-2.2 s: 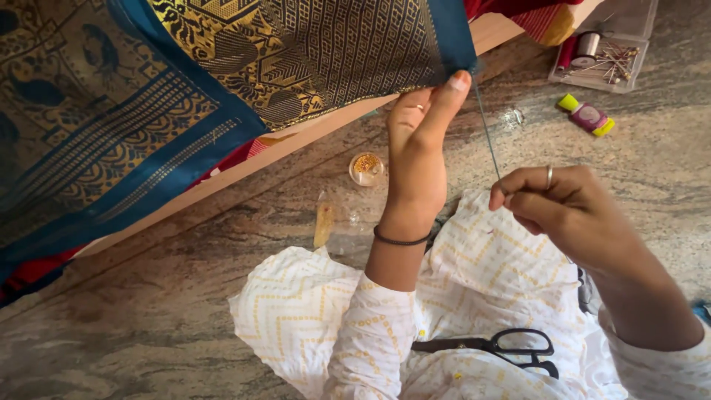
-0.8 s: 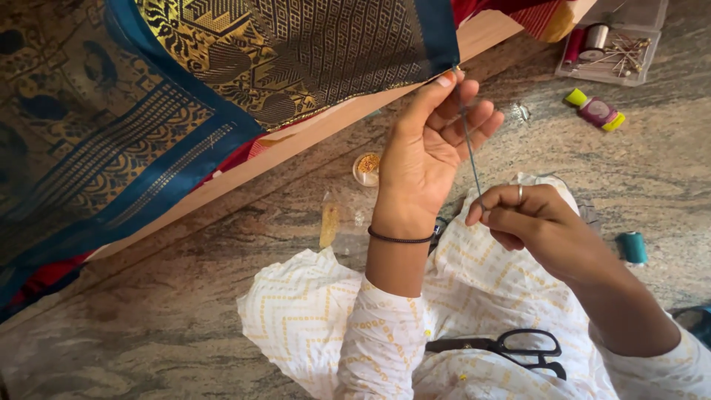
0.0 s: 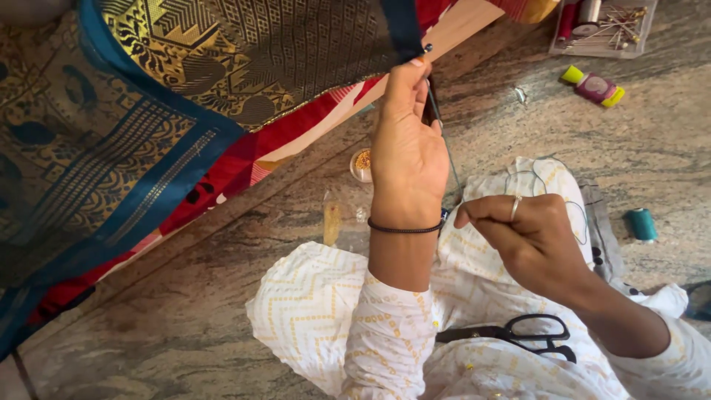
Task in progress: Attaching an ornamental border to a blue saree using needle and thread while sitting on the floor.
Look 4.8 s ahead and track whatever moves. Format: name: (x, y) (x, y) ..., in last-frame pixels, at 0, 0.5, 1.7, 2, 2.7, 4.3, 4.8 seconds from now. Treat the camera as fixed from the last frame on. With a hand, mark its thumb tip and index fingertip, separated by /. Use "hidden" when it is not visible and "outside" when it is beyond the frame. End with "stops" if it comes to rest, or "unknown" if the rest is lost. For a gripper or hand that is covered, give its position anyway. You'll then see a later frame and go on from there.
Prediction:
blue saree with gold pattern: (178, 111) (174, 102) (146, 118) (152, 122) stops
needle with teal thread: (450, 161) (452, 145) (503, 78) (489, 137) (518, 218) (497, 179) (499, 159)
left hand: (414, 68)/(416, 61) (414, 67)/(424, 59) (414, 69)/(418, 59) (459, 132)/(474, 110) (515, 240)/(501, 199) (363, 177)/(369, 178) (222, 168)/(228, 168)
right hand: (480, 221)/(464, 222) (489, 227)/(469, 224) (598, 118)/(572, 121) (538, 166)/(515, 167) (525, 224)/(516, 225) (647, 195)/(629, 191) outside

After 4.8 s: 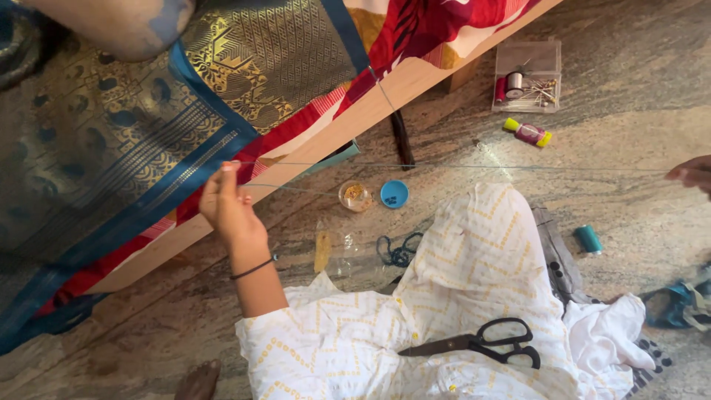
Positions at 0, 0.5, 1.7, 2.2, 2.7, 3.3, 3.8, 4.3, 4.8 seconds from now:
blue saree with gold pattern: (172, 133) (172, 133) (177, 109) (186, 103) (206, 99) (214, 99) stops
needle with teal thread: (455, 168) (467, 158) (417, 82) (402, 65) (400, 38) (395, 53) (399, 64) (400, 67) (389, 73)
left hand: (228, 165)/(234, 166) (242, 183)/(246, 189) (360, 77)/(361, 77) (373, 78)/(371, 82) (382, 75)/(380, 78) (386, 77)/(387, 76) (383, 81)/(381, 80) stops
right hand: (676, 175)/(666, 178) (701, 136)/(701, 147) (440, 78)/(435, 71) (418, 53)/(418, 49) (426, 26)/(420, 29) (425, 40)/(393, 35) (429, 58)/(409, 51) (427, 68)/(410, 56) (406, 83)/(401, 66)

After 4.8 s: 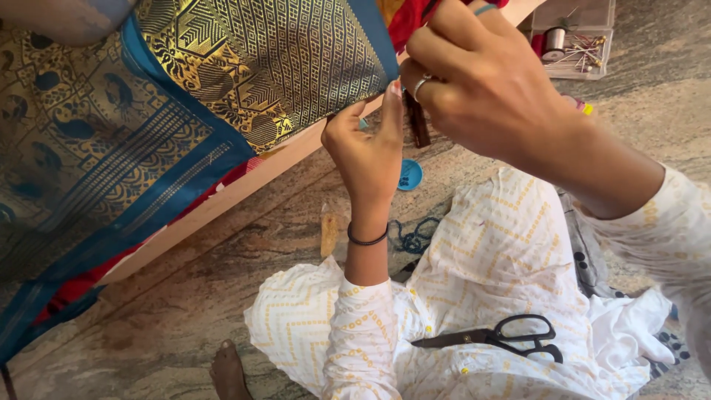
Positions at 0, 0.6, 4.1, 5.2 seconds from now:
blue saree with gold pattern: (178, 122) (173, 119) (171, 124) (170, 135)
needle with teal thread: (402, 82) (412, 73) (419, 98) (409, 87)
right hand: (425, 96)/(419, 73) (445, 51)/(400, 37) (483, 54)/(477, 45) (431, 97)/(426, 86)

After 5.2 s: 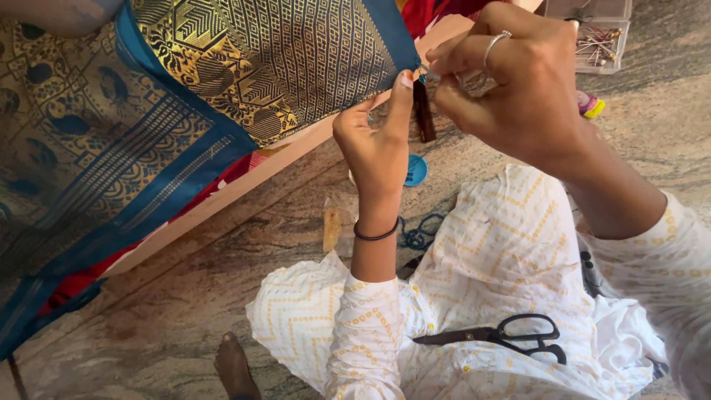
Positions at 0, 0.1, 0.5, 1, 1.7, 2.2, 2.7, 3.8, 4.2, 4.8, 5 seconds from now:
needle with teal thread: (427, 69) (427, 69) (422, 71) (423, 71) (416, 71) (416, 75) (414, 76) (412, 79) (408, 83) (420, 78) (420, 80)
left hand: (405, 79)/(408, 74) (405, 78)/(408, 73) (403, 85)/(409, 86) (410, 87)/(412, 78) (408, 91)/(412, 84) (407, 92)/(410, 84) (407, 96)/(404, 81) (407, 96)/(405, 87) (404, 95)/(399, 88) (399, 102)/(406, 94) (401, 101)/(407, 95)
right hand: (449, 80)/(445, 69) (453, 80)/(445, 70) (447, 55)/(435, 52) (451, 58)/(430, 57) (437, 62)/(424, 59) (440, 65)/(422, 69) (433, 70)/(419, 68) (436, 77)/(425, 73) (429, 81)/(418, 77) (439, 76)/(431, 67) (438, 74)/(432, 64)

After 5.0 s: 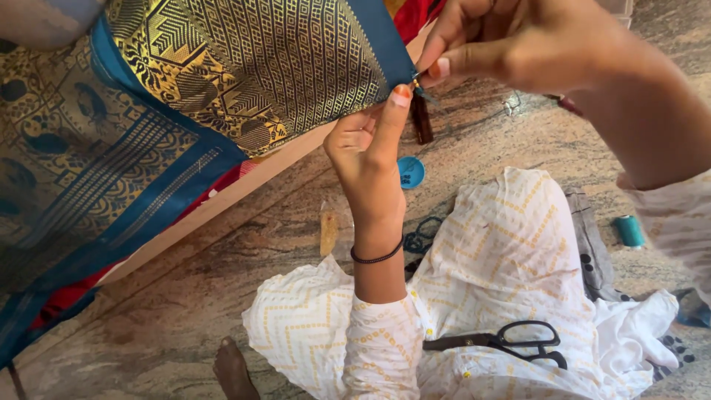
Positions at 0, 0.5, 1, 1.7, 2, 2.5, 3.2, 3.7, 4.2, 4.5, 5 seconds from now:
left hand: (399, 97)/(405, 91) (411, 100)/(413, 95) (408, 104)/(410, 100) (397, 107)/(412, 100) (395, 105)/(410, 98) (397, 102)/(416, 97) (404, 101)/(406, 94) (411, 95)/(411, 95) (414, 90)/(412, 85) (415, 90)/(416, 86) (417, 91)/(420, 86)
right hand: (436, 69)/(429, 59) (434, 73)/(425, 61) (436, 74)/(428, 65) (441, 69)/(434, 69) (433, 70)/(426, 68) (433, 76)/(423, 50) (433, 81)/(431, 69) (447, 72)/(445, 64) (451, 63)/(453, 59) (434, 76)/(435, 75) (440, 69)/(439, 67)

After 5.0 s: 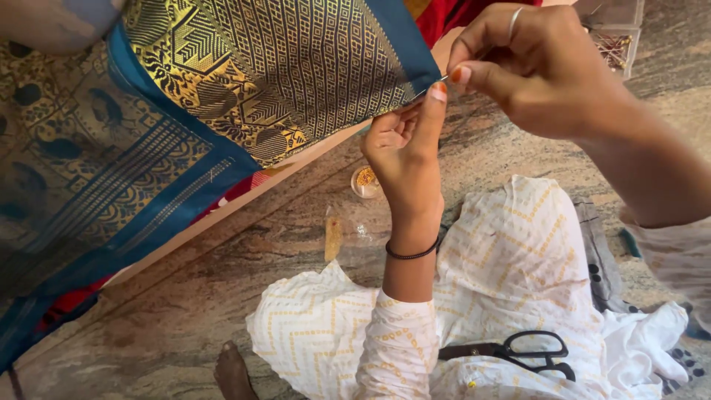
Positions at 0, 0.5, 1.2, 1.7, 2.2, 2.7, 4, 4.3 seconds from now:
blue saree with gold pattern: (183, 128) (181, 123) (193, 124) (195, 126) (193, 113) (163, 141) (210, 123) (184, 133)
needle with teal thread: (438, 82) (436, 81) (418, 90) (394, 98) (390, 90) (410, 88) (463, 45) (481, 48)
left hand: (434, 96)/(436, 91) (429, 95)/(431, 89) (432, 85)/(432, 79) (436, 83)/(418, 82) (424, 86)/(407, 78) (424, 87)/(414, 88) (433, 97)/(431, 88) (419, 99)/(424, 82)
right hand: (458, 75)/(457, 73) (463, 71)/(460, 56) (466, 87)/(456, 67) (441, 107)/(416, 82) (425, 104)/(412, 85) (439, 104)/(435, 94) (708, 395)/(695, 383) (565, 274)/(564, 261)

